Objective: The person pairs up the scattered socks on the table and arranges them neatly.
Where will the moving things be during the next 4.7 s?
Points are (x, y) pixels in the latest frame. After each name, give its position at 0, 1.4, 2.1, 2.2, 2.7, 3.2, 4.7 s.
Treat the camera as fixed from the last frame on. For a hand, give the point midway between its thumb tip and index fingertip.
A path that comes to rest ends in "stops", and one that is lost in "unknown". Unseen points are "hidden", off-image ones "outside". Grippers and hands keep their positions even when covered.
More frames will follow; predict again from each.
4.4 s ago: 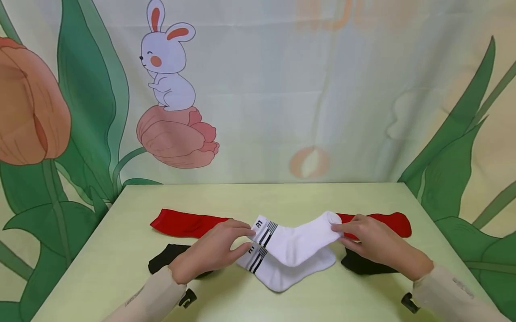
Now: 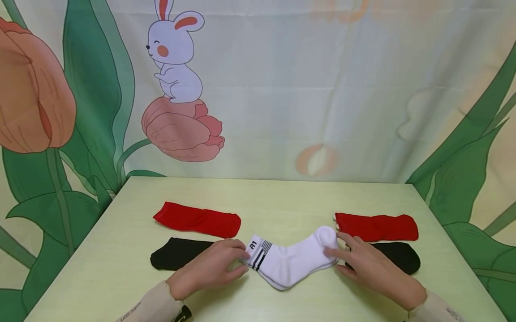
white sock with black stripes: (291, 261) (291, 263) (291, 263) (291, 263) (290, 262) (290, 259) (288, 225)
white sock with black stripes: (289, 280) (288, 280) (287, 280) (287, 281) (287, 280) (287, 276) (284, 241)
left hand: (244, 253) (256, 255) (254, 258) (254, 259) (254, 258) (254, 256) (254, 231)
right hand: (316, 250) (306, 257) (306, 259) (306, 259) (306, 258) (305, 256) (300, 225)

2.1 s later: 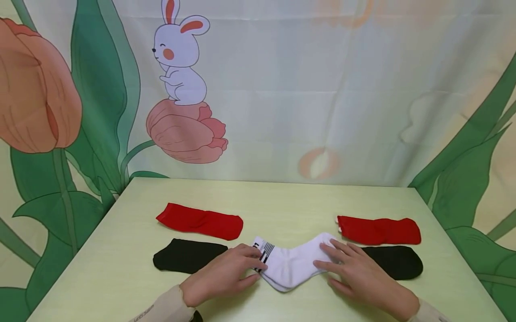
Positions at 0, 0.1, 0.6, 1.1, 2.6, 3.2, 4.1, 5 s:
white sock with black stripes: (293, 265) (293, 265) (293, 265) (292, 261) (290, 227) (290, 217) (289, 202) (289, 194)
white sock with black stripes: (289, 283) (290, 283) (289, 282) (289, 279) (285, 244) (285, 233) (286, 215) (286, 205)
left hand: (256, 260) (257, 261) (256, 260) (256, 258) (256, 233) (257, 225) (258, 207) (257, 201)
right hand: (308, 261) (308, 261) (308, 261) (307, 258) (302, 228) (299, 218) (296, 205) (294, 202)

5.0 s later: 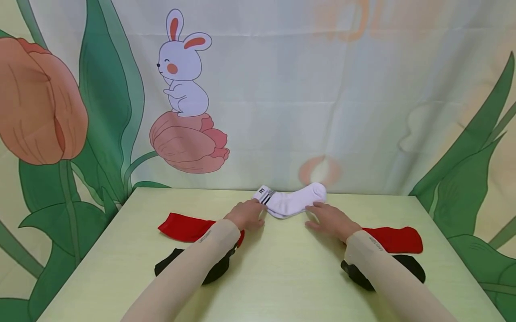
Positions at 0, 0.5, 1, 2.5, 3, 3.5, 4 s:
left hand: (259, 209) (258, 210) (258, 207) (220, 203) (211, 202) (196, 206) (186, 210)

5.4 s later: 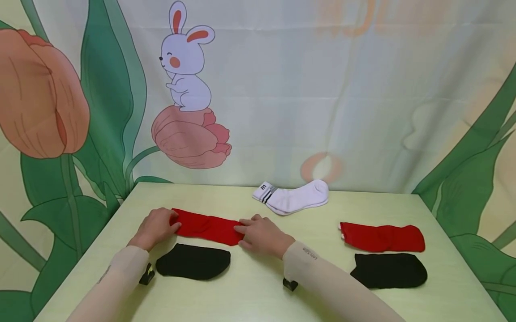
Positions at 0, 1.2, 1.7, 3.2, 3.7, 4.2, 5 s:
red sock: (206, 227) (206, 227) (206, 227) (212, 224) (221, 222) (231, 222) (245, 228)
left hand: (182, 215) (183, 214) (183, 214) (183, 205) (191, 204) (199, 205) (210, 211)
right hand: (234, 228) (236, 225) (236, 225) (241, 217) (249, 213) (260, 213) (274, 220)

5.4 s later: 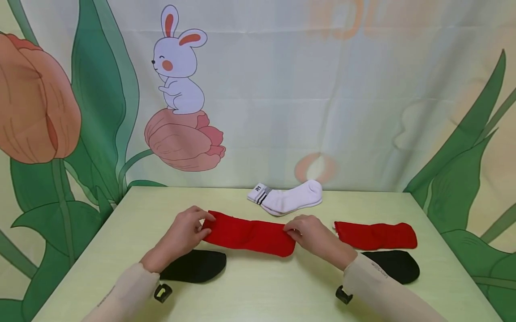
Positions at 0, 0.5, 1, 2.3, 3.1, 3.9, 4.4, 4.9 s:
red sock: (248, 235) (262, 246) (273, 257) (291, 278) stops
left hand: (213, 219) (223, 233) (232, 245) (245, 269) (243, 269) (242, 269) (242, 268) (249, 266)
right hand: (278, 225) (289, 234) (301, 243) (314, 257) (314, 261) (314, 260) stops

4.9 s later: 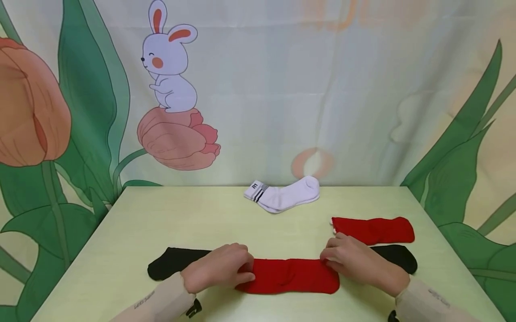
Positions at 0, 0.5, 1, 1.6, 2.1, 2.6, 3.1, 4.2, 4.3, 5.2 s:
red sock: (288, 276) (301, 289) stops
red sock: (373, 230) (373, 230) (373, 230) (373, 230) (373, 230) (373, 230) (373, 230) (383, 237) stops
left hand: (246, 264) (264, 248) (278, 234) (295, 218) (308, 214) (321, 208) (327, 212) (331, 225) stops
right hand: (312, 253) (323, 235) (333, 227) (343, 218) (353, 212) (362, 208) (371, 211) (379, 223) stops

